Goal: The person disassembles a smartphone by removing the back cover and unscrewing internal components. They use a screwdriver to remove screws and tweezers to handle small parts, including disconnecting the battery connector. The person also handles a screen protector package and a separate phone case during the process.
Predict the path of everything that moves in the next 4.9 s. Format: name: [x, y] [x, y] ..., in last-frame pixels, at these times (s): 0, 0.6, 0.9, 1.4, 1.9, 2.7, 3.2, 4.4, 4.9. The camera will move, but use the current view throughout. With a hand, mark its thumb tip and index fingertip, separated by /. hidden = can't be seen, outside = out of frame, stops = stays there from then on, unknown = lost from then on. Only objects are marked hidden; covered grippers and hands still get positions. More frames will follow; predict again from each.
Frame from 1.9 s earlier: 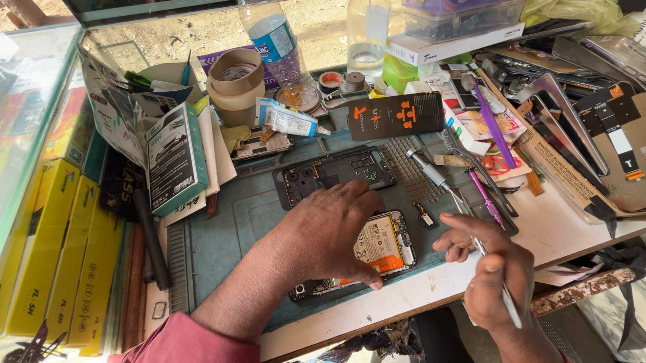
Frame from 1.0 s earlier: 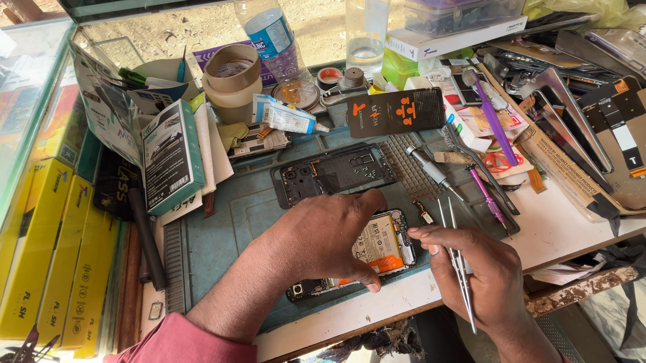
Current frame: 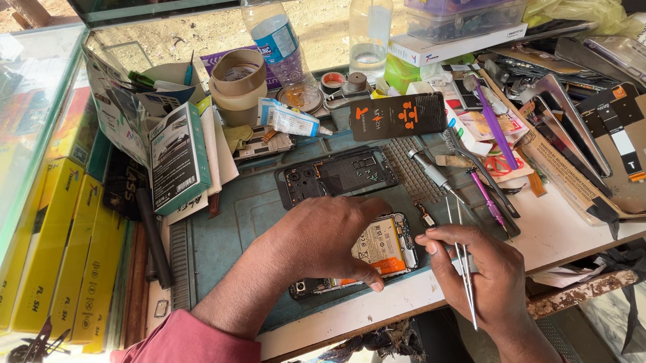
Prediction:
left hand: [376, 295]/[385, 215] [374, 296]/[385, 216] [374, 295]/[387, 217] [371, 291]/[385, 219] [374, 287]/[384, 222] [373, 292]/[386, 219] [373, 296]/[388, 216] [393, 273]/[401, 227] [383, 235]/[405, 224]
right hand: [430, 246]/[436, 231] [443, 236]/[446, 220] [441, 236]/[445, 217] [436, 238]/[437, 218] [437, 239]/[436, 222] [438, 236]/[436, 221] [437, 237]/[435, 221] [433, 240]/[432, 225] [432, 240]/[431, 226]

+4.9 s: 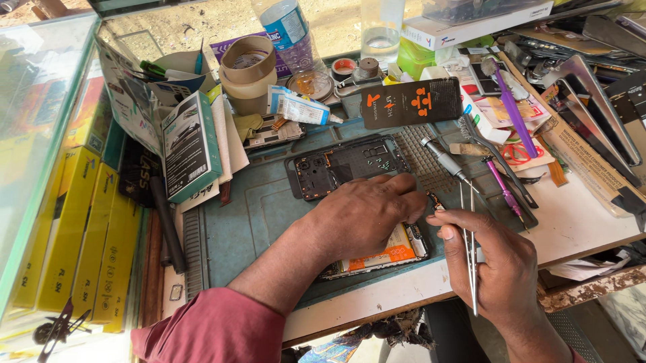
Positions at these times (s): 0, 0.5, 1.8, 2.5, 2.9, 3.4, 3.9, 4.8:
metal tweezers: [470, 250] [471, 249] [483, 253] [496, 244] [502, 256] [482, 255] [469, 256] [449, 259]
left hand: [393, 222]/[416, 211] [388, 221]/[408, 217] [383, 281]/[387, 200] [383, 282]/[392, 202] [385, 283]/[390, 204] [386, 280]/[396, 202] [389, 210]/[394, 204] [379, 181]/[381, 189]
right hand: [444, 228]/[443, 213] [445, 225]/[444, 211] [430, 233]/[436, 225] [463, 225]/[455, 214] [478, 235]/[462, 213] [452, 235]/[447, 217] [435, 235]/[433, 218] [423, 242]/[423, 225]

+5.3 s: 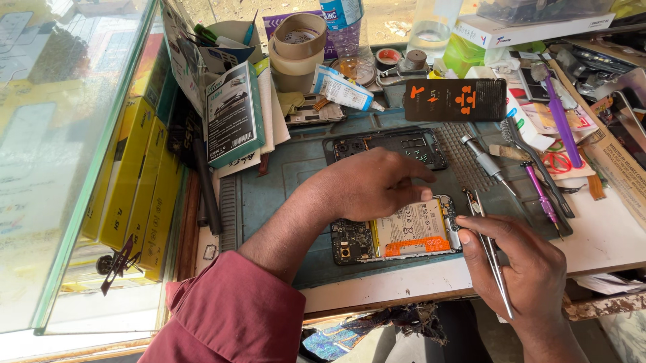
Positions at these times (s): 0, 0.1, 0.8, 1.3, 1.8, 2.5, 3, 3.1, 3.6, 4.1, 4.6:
metal tweezers: [491, 253] [492, 253] [488, 258] [484, 256] [513, 247] [468, 241] [477, 240] [492, 234] [507, 215] [603, 181] [526, 130]
phone battery with orange stripe: [411, 228] [411, 228] [411, 228] [411, 228] [411, 228] [416, 231] [411, 217] [420, 208] [436, 192] [505, 135] [436, 114]
left hand: [432, 197]/[435, 184] [424, 212]/[427, 184] [417, 186]/[428, 184] [411, 201]/[418, 187] [398, 266]/[382, 239] [396, 251]/[391, 241] [404, 217]/[402, 210] [431, 201]/[424, 193] [422, 187]/[432, 166] [413, 131]/[423, 112] [403, 136]/[396, 100]
right hand: [464, 234]/[467, 217] [466, 232]/[470, 216] [468, 238]/[468, 215] [463, 237]/[463, 215] [487, 223]/[490, 203] [429, 258]/[433, 226] [440, 231]/[447, 216] [450, 220]/[459, 204] [467, 199]/[469, 188] [549, 148]/[560, 138] [468, 112]/[469, 102]

